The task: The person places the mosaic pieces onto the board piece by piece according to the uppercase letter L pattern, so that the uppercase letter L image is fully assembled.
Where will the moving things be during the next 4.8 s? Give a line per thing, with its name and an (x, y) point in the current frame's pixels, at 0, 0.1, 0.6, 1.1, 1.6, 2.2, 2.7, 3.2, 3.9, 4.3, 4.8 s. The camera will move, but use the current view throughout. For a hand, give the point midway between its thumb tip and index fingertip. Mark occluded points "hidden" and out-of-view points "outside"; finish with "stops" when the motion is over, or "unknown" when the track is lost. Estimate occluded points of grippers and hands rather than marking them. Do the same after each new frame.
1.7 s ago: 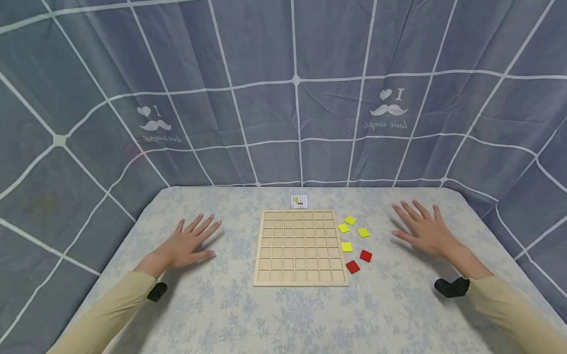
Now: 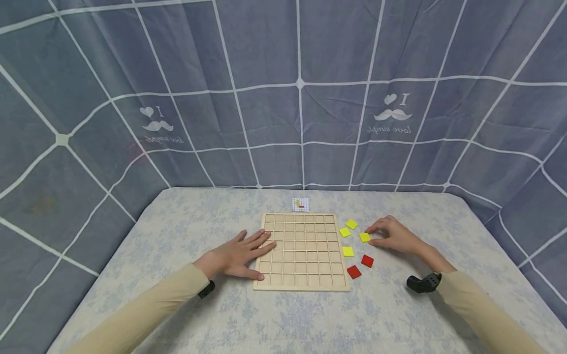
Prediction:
yellow square tile: (365, 237) (365, 237) (365, 235) (359, 227) (337, 220) (304, 218) (291, 223) stops
right hand: (365, 239) (365, 239) (366, 238) (360, 231) (337, 223) (304, 219) (290, 225) (288, 227) (288, 227) (296, 220) (326, 210)

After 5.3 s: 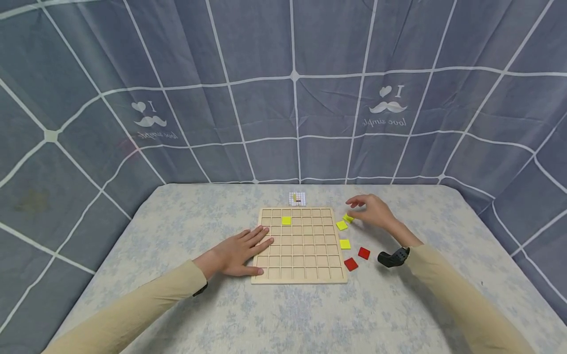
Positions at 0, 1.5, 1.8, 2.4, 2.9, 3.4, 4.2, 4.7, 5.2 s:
yellow square tile: (347, 218) (351, 219) (351, 219) (351, 219) (351, 213) (336, 211) (293, 222) (287, 230) (287, 229)
right hand: (344, 209) (351, 221) (352, 222) (352, 222) (351, 216) (337, 214) (294, 225) (286, 231) (286, 231)

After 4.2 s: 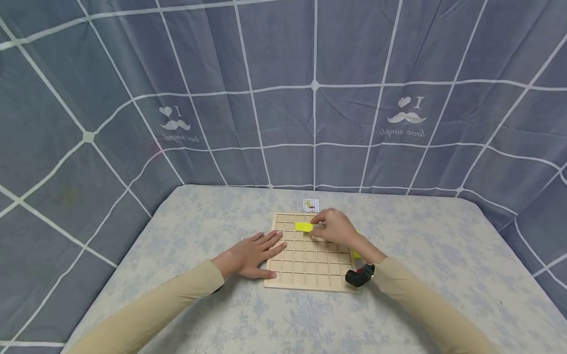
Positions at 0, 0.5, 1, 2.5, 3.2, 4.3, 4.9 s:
yellow square tile: (356, 255) (356, 255) (356, 255) (356, 255) (356, 255) (359, 254) (367, 242)
right hand: (308, 230) (300, 236) (299, 236) (336, 219) (360, 248) (361, 257) (369, 246)

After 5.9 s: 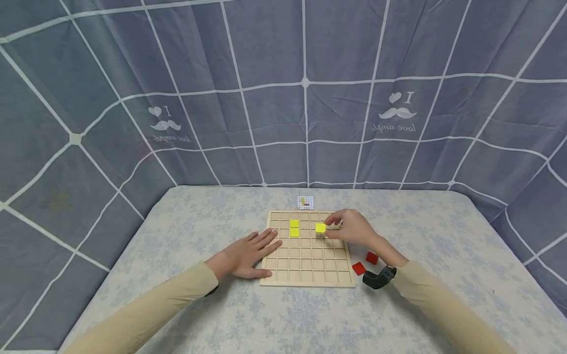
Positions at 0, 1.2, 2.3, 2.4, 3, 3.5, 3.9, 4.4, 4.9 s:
yellow square tile: (321, 228) (295, 241) stops
right hand: (321, 231) (297, 243) (296, 241) (298, 239) (329, 225) (347, 226) (348, 230) (352, 233) (350, 234)

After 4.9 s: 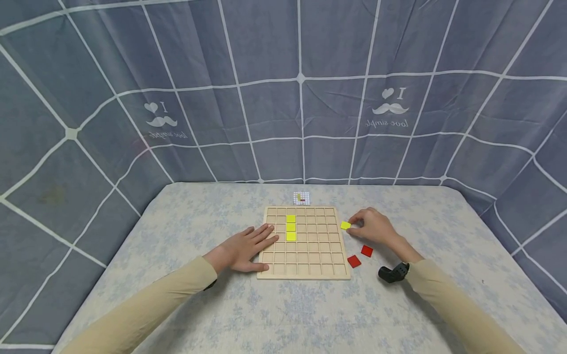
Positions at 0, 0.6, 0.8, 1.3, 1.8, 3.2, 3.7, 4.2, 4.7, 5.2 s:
yellow square tile: (346, 225) (342, 223) (334, 227) (306, 235) (292, 244) stops
right hand: (346, 229) (344, 227) (335, 231) (306, 239) (291, 247) (291, 249) (315, 234) (348, 241) (353, 259) (355, 262)

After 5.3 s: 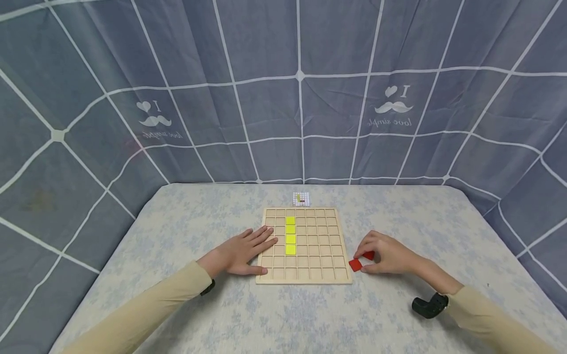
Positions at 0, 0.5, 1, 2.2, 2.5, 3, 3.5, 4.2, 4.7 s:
red square tile: (355, 265) (355, 263) (348, 252) (305, 248) stops
right hand: (356, 266) (357, 265) (350, 254) (306, 250) (303, 251) (303, 251) (303, 252) (334, 241) (365, 245)

